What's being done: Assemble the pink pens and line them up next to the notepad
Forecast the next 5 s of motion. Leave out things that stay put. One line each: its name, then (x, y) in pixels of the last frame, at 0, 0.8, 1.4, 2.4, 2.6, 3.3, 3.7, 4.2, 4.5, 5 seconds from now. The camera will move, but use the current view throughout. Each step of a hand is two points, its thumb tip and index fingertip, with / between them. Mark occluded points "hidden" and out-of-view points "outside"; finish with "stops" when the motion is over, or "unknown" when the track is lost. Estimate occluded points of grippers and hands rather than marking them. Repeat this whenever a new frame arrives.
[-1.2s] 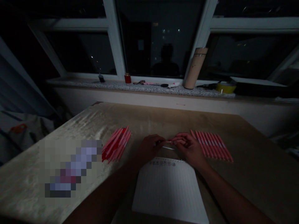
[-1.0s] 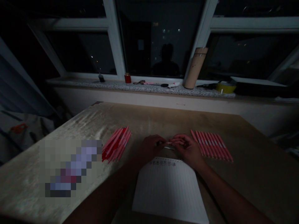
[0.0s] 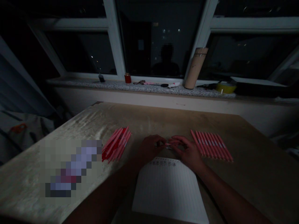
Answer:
pink pen body: (174, 144) (174, 144) (173, 145) (173, 145) (173, 145) (176, 142) (172, 141) (171, 139) stops
left hand: (168, 146)/(166, 144) (168, 146)/(167, 145) (168, 147)/(167, 144) (168, 146)/(168, 145) (167, 146)/(168, 145) (162, 138)/(164, 140) (162, 137)/(162, 138) (164, 139)/(165, 140) (165, 140)/(166, 139) (166, 141)/(168, 139)
right hand: (172, 146)/(172, 139) (172, 146)/(171, 140) (171, 148)/(169, 142) (170, 148)/(169, 143) (171, 148)/(170, 144) (178, 143)/(173, 141) stops

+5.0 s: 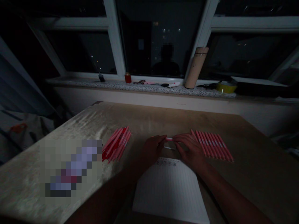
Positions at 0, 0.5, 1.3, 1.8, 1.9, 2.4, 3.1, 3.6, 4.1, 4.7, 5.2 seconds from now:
pink pen body: (170, 139) (170, 140) (170, 142) (171, 142) (172, 142) (175, 140) (176, 139) (176, 139) (175, 142) (174, 145) (177, 145)
white pen refill: (168, 148) (168, 148) (168, 148) (168, 148) (168, 148) (168, 148) (164, 138) (162, 137) (166, 142) stops
left hand: (166, 141)/(169, 139) (169, 141)/(170, 142) (165, 140)/(167, 139) (165, 140)/(166, 139) (164, 139)/(165, 137) (159, 147)/(162, 144) (156, 139)/(156, 140) (156, 136)/(154, 137) (163, 141)/(163, 141) (166, 144)/(165, 141) (160, 140)/(158, 136)
right hand: (178, 144)/(173, 141) (179, 145)/(172, 141) (175, 147)/(170, 142) (174, 147)/(170, 141) (175, 146)/(171, 141) (178, 144)/(173, 138) (179, 143)/(174, 138) (179, 142)/(174, 138) (177, 146)/(170, 142) (175, 148)/(169, 145) (175, 146)/(171, 146)

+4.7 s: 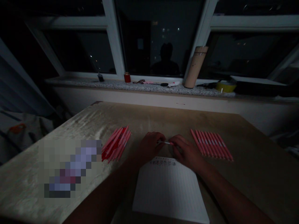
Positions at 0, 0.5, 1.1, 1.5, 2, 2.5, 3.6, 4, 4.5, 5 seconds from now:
left hand: (165, 144)/(165, 141) (160, 139)/(158, 136) (155, 140)/(153, 141) (156, 139)/(154, 140) (160, 141)/(160, 141) (162, 141)/(161, 142) (155, 138)/(157, 134) (153, 137)/(153, 138) (154, 137)/(155, 138) (157, 139)/(157, 139)

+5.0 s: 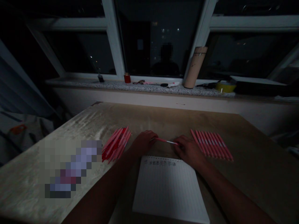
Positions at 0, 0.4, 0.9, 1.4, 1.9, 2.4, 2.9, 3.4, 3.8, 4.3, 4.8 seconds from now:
pink pen body: (178, 144) (178, 144) (176, 144) (175, 145) (174, 145) (171, 144) (170, 145) (170, 145) (170, 145) (170, 145) (171, 143)
left hand: (157, 140)/(157, 139) (159, 141)/(159, 140) (162, 143)/(162, 142) (163, 143)/(163, 143) (161, 144)/(162, 143) (160, 143)/(161, 143) (161, 145)/(161, 140) (160, 144)/(160, 142) (161, 145)/(161, 143) (159, 146)/(160, 142) (159, 139)/(158, 143)
right hand: (176, 145)/(174, 145) (176, 146)/(173, 146) (175, 145)/(171, 145) (174, 146)/(170, 142) (174, 147)/(172, 146) (172, 147)/(168, 145) (172, 147)/(168, 146) (172, 147)/(168, 146) (172, 147)/(168, 146) (172, 147)/(168, 146) (174, 146)/(170, 142)

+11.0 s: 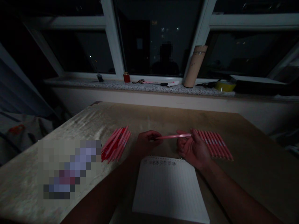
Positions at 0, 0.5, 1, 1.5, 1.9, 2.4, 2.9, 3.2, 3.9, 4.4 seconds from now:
pink pen body: (176, 136) (176, 136) (176, 136) (179, 142) (188, 145) (198, 155) stops
left hand: (162, 142)/(160, 138) (163, 143)/(160, 138) (163, 143)/(161, 139) (165, 147)/(164, 143) (167, 154)/(167, 147) (169, 163)/(175, 160) stops
right hand: (192, 130)/(178, 134) (195, 130)/(183, 134) (193, 130)/(184, 134) (179, 136)/(173, 140) (183, 140)/(180, 145) (180, 156)/(189, 160) (181, 157)/(190, 161) stops

